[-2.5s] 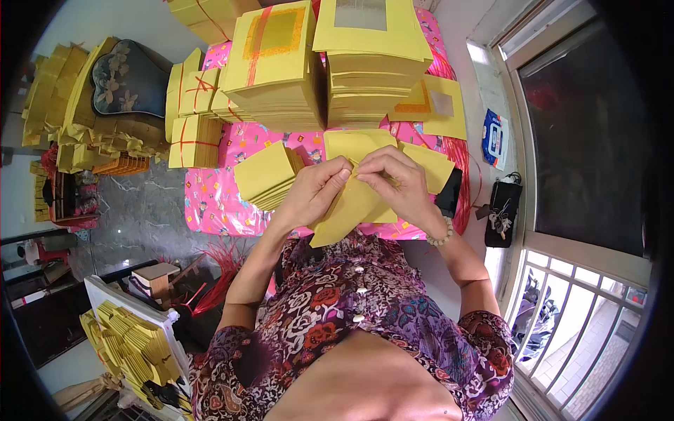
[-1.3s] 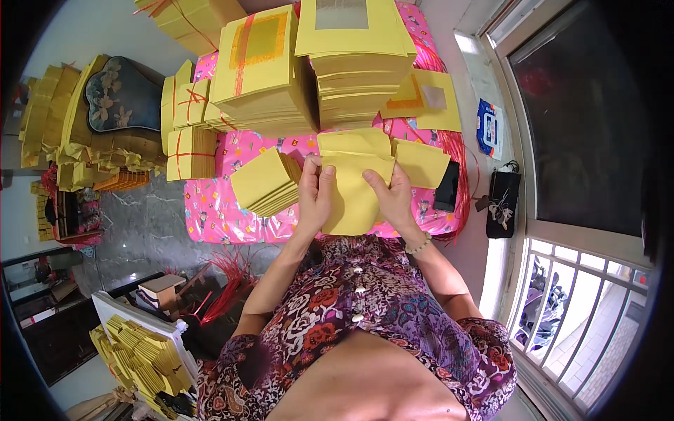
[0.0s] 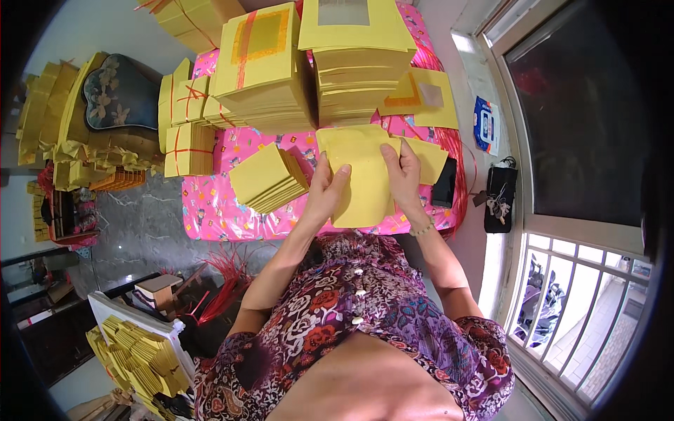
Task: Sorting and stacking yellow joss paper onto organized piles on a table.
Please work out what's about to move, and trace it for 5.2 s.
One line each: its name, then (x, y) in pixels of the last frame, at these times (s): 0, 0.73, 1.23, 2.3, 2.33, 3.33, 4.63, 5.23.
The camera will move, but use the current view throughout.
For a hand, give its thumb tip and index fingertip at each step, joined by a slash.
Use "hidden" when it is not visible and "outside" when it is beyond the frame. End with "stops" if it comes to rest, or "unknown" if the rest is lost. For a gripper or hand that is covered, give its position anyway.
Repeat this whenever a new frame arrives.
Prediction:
yellow joss paper bundle: (360, 181) (364, 164) (365, 154) (374, 138) (374, 138) (375, 136) (351, 144) (366, 137)
left hand: (349, 166)/(345, 146) (349, 148)/(346, 132) (354, 147)/(352, 132) (340, 130)/(359, 141) (343, 131)/(361, 142) (342, 143)/(349, 143) (337, 145)/(335, 129) (354, 140)/(357, 140)
right hand: (384, 148)/(379, 142) (382, 144)/(376, 145) (385, 146)/(377, 147) (395, 150)/(387, 162) (395, 150)/(387, 162) (397, 152)/(393, 141) (383, 153)/(379, 151) (393, 147)/(393, 145)

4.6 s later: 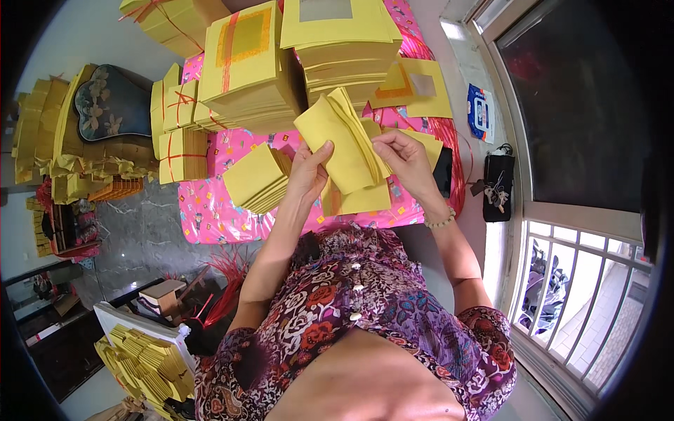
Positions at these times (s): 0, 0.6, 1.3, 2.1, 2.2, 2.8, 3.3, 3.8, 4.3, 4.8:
yellow joss paper bundle: (342, 140) (357, 132) (362, 143) (364, 176) (364, 178) (365, 155) (367, 161) (354, 154) (353, 147) (357, 169)
left hand: (329, 142)/(326, 126) (345, 135)/(349, 135) (337, 150)/(334, 131) (360, 158)/(354, 115) (368, 171)/(363, 142) (344, 145)/(339, 147) (345, 152)/(344, 152) (332, 145)/(334, 145) (332, 143)/(330, 148) (337, 161)/(332, 164)
right hand: (375, 147)/(371, 145) (386, 140)/(386, 138) (397, 144)/(396, 137) (385, 156)/(382, 147) (382, 157)/(378, 147) (379, 154)/(372, 146) (394, 138)/(383, 136) (368, 170)/(364, 179) (371, 183)/(367, 186) (384, 158)/(383, 165)

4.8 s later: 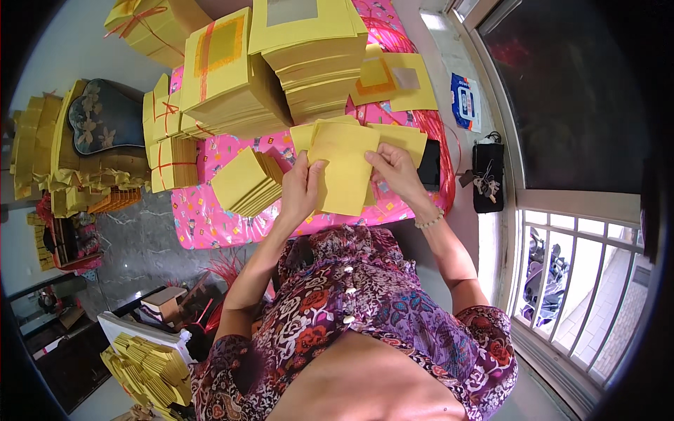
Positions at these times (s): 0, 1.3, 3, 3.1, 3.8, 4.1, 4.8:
yellow joss paper bundle: (341, 167) (387, 145) (381, 144) stops
yellow joss paper bundle with silver foil: (304, 137) (304, 137) (328, 168) (327, 168) (327, 169) (327, 169) (325, 155)
left hand: (320, 161)/(316, 164) (317, 180)/(314, 166) (330, 204)/(329, 198) (331, 206)/(329, 198) (328, 207)/(329, 196) (328, 208)/(330, 196) (322, 187)/(323, 175)
right hand: (367, 154)/(367, 161) (405, 154)/(412, 151) (353, 191)/(357, 189) (353, 191)/(357, 189) (353, 195)/(356, 192) (354, 199)/(356, 192) (354, 179)/(355, 167)

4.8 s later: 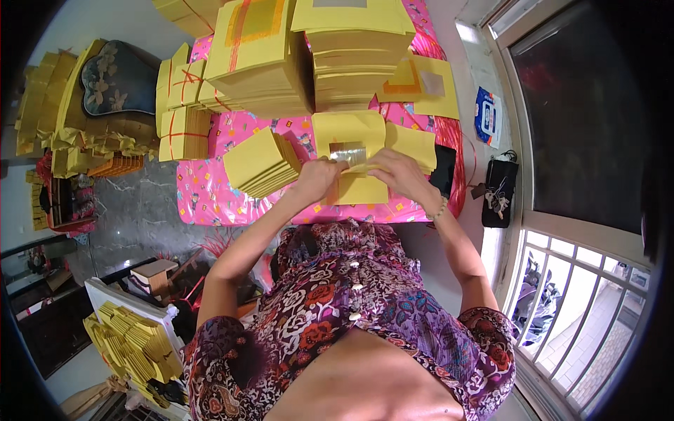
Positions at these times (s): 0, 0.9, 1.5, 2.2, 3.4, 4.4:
yellow joss paper bundle with silver foil: (349, 147) (359, 148) (362, 158) (372, 156) (367, 154) (363, 153)
left hand: (337, 179)/(339, 167) (340, 153)/(335, 136) (352, 155)/(345, 134) (363, 149)/(357, 127) (351, 134)/(355, 114) (347, 128)/(350, 112)
right hand: (373, 175)/(375, 163) (363, 154)/(365, 136) (383, 152)/(382, 132) (394, 151)/(390, 132) (397, 128)/(389, 117) (382, 148)/(377, 157)

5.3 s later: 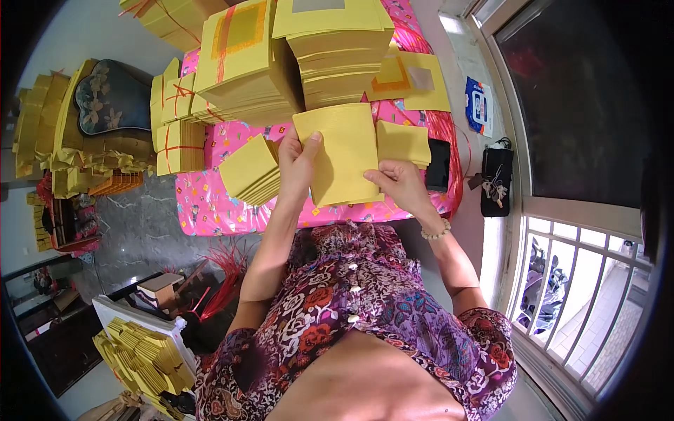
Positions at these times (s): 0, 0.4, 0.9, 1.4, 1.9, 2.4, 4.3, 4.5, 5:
yellow joss paper bundle with silver foil: (340, 154) (336, 153) (351, 186) (400, 140) (404, 143) (404, 137) stops
yellow joss paper bundle with silver foil: (349, 149) (349, 149) (349, 149) (349, 149) (349, 149) (349, 149) (330, 148) (338, 131) (343, 133)
left hand: (320, 131)/(322, 120) (314, 135)/(314, 122) (338, 167)/(343, 153) (320, 134)/(314, 117) (332, 174)/(332, 161) (344, 207)/(342, 187) (341, 179)/(338, 161) (335, 151)/(337, 138) (340, 157)/(338, 147)
right hand: (367, 175)/(376, 183) (367, 182)/(368, 181) (376, 173)/(373, 173) (427, 153)/(421, 153) (419, 154)/(427, 154) (423, 149)/(422, 145) (360, 166)/(364, 163) (379, 144)/(386, 132) (352, 156)/(353, 138)

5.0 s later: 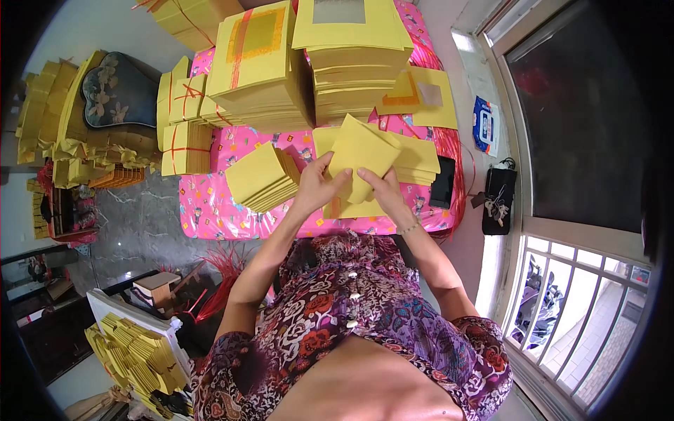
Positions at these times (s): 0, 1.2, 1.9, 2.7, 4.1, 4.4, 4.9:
yellow joss paper bundle with silver foil: (361, 154) (369, 174) (369, 180) (361, 181) (351, 162) (350, 159) (359, 187)
left hand: (347, 170)/(346, 160) (352, 167)/(345, 150) (350, 170)/(346, 148) (344, 166)/(342, 150) (335, 151)/(333, 139) (332, 149)/(330, 139) (344, 170)/(346, 158)
right hand: (360, 170)/(361, 152) (367, 180)/(370, 158) (381, 173)/(376, 163) (389, 159)/(386, 164) (372, 187)/(372, 194) (373, 193)/(370, 194) (386, 180)/(382, 177)

